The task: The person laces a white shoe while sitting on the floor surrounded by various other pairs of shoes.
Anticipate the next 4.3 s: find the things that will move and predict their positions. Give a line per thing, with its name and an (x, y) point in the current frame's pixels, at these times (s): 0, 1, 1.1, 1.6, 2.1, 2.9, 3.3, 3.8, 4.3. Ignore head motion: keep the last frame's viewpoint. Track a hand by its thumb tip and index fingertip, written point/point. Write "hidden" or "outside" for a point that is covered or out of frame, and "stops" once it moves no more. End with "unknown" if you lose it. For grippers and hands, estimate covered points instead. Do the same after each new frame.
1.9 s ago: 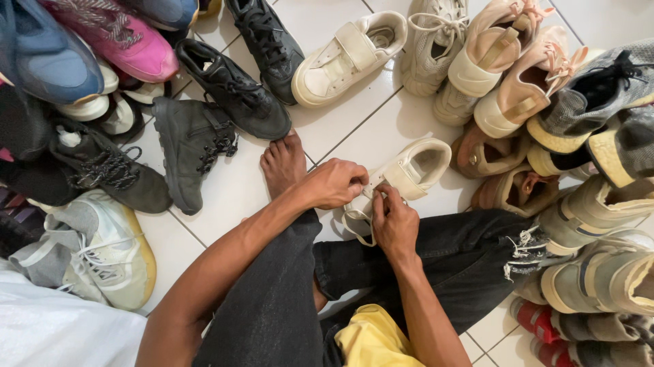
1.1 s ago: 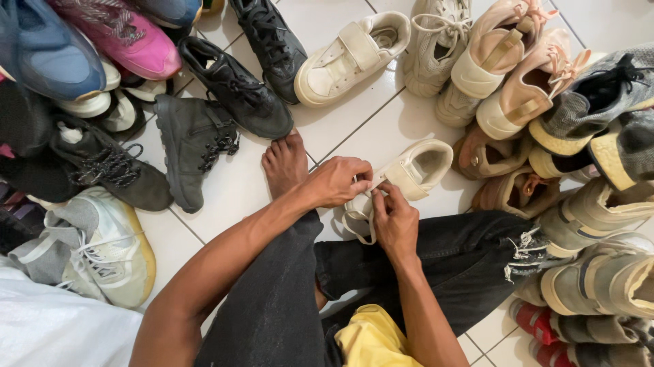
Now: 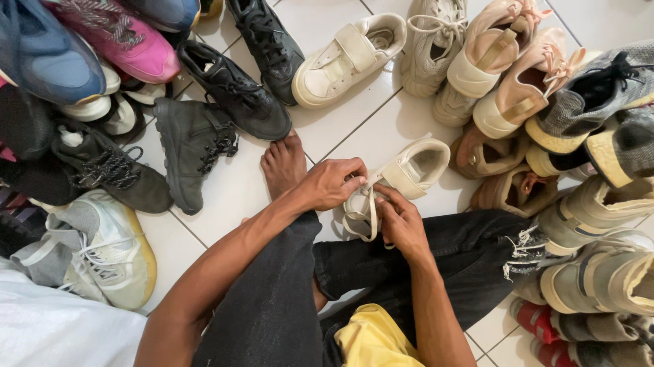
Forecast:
white shoelace: (368, 208) (369, 198) (368, 198) (369, 190) (363, 174) (374, 191) (378, 192) (382, 195) (383, 195)
left hand: (362, 182)/(362, 180) (362, 179)/(363, 162) (364, 182)/(362, 172) (360, 169)/(364, 163) (324, 133)/(333, 130) (364, 169)/(367, 160) stops
right hand: (382, 201)/(375, 187) (381, 198)/(373, 183) (379, 197)/(371, 182) (383, 197)/(375, 183) (382, 195)/(372, 181) (403, 205)/(395, 200) (403, 208)/(398, 193) (398, 222)/(404, 195) (395, 213)/(405, 199)

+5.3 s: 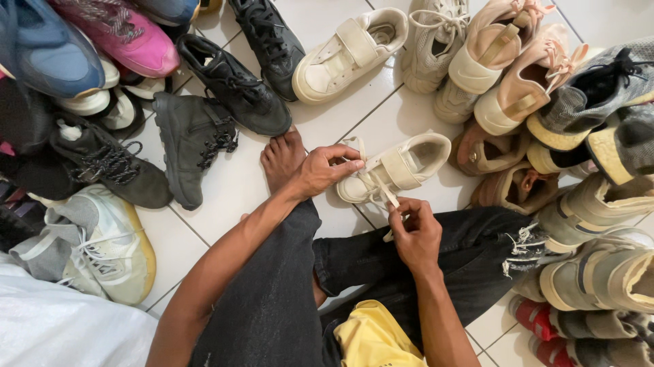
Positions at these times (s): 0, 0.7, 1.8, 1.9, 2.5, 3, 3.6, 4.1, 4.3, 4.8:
white shoelace: (378, 186) (371, 177) (363, 169) (364, 169) (361, 167) (361, 163) (362, 169) (362, 171) (363, 175) (364, 180)
left hand: (360, 165)/(364, 158) (347, 148)/(349, 145) (353, 148)/(354, 143) (349, 144)/(351, 141) (345, 139)/(348, 138) (340, 135)/(342, 130) (359, 162)/(360, 159) (357, 163)/(359, 158) (358, 168)/(360, 164) (360, 167)/(361, 161)
right hand: (393, 207)/(400, 211) (392, 202)/(384, 192) (388, 190)/(376, 177) (392, 190)/(380, 179) (378, 197)/(376, 176) (381, 193)/(376, 187) (383, 196)/(378, 194) (384, 199)/(379, 196) (385, 200)/(380, 198) (391, 201)/(383, 198)

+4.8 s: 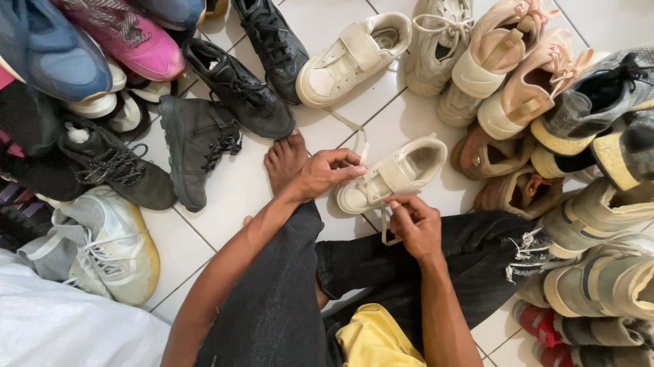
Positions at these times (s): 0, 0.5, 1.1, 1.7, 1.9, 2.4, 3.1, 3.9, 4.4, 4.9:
white shoelace: (367, 183) (373, 180) (382, 191) (386, 199) (390, 202) (394, 191) (366, 196) (373, 199) (383, 211) (385, 212)
left hand: (363, 171)/(364, 165) (372, 183)/(376, 175) (372, 198)/(384, 191) (370, 188)/(379, 185) (365, 181)/(372, 177) (350, 170)/(358, 161) (364, 221)/(367, 219) (370, 216)/(367, 213) (376, 190)/(371, 188) (373, 192)/(373, 193)
right hand: (394, 205)/(386, 202) (374, 200)/(380, 187) (392, 201)/(389, 195) (393, 217)/(396, 221) (411, 220)/(410, 221) (471, 220)/(463, 220) (372, 225)/(377, 219) (376, 217)/(381, 213) (394, 204)/(407, 177) (395, 202)/(407, 182)

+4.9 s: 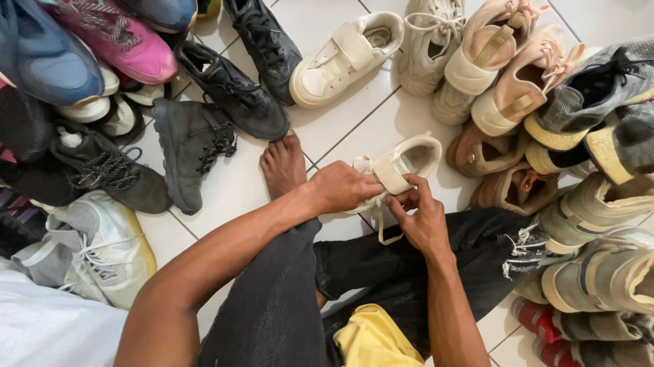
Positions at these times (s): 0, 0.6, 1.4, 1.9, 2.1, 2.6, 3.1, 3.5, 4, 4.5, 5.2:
right hand: (390, 200)/(402, 179) (394, 202)/(403, 180) (392, 201)/(402, 181) (390, 199)/(392, 183) (389, 202)/(394, 202) (389, 200)/(392, 200) (390, 200)/(397, 203) (393, 201)/(392, 201) (393, 200)/(387, 198) (391, 201)/(390, 181) (390, 202)/(388, 206)

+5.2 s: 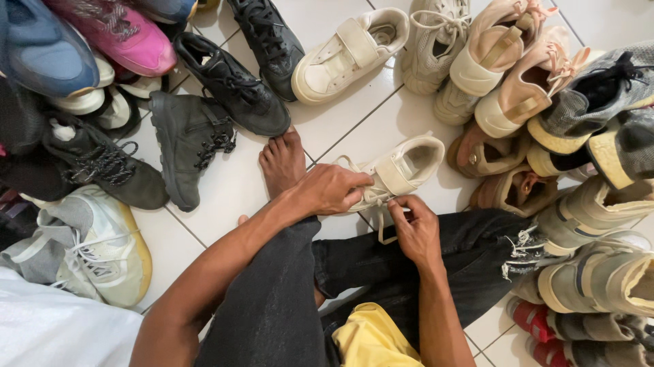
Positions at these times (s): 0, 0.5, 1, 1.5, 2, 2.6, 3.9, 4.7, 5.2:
left hand: (362, 192)/(366, 186) (361, 192)/(370, 182) (359, 194)/(371, 184) (342, 173)/(343, 160) (342, 180)/(359, 164) (352, 186)/(361, 174) (354, 172)/(366, 154) (357, 182)/(365, 173) (358, 181)/(365, 175)
right hand: (392, 202)/(390, 206) (402, 220)/(404, 235) (434, 234)/(434, 245) (386, 208)/(392, 203) (397, 205)/(394, 220) (407, 217)/(410, 233) (421, 213)/(417, 223) (395, 209)/(403, 219) (387, 206)/(387, 204)

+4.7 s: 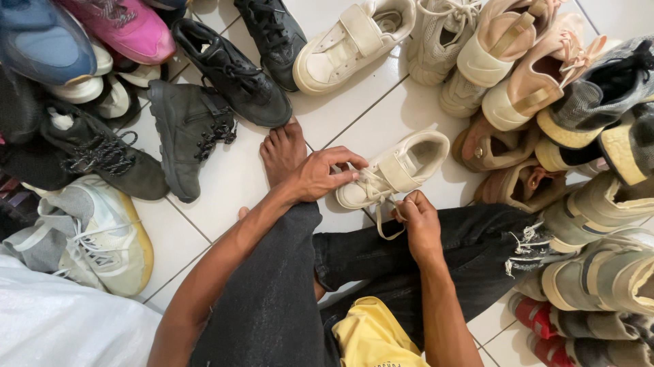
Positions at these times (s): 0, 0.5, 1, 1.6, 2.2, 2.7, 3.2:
right hand: (397, 202)/(404, 213) (389, 199)/(389, 198) (401, 209)/(400, 212) (400, 203)/(399, 208) (394, 203)/(394, 208) (398, 200)/(405, 195) (387, 209)/(396, 205)

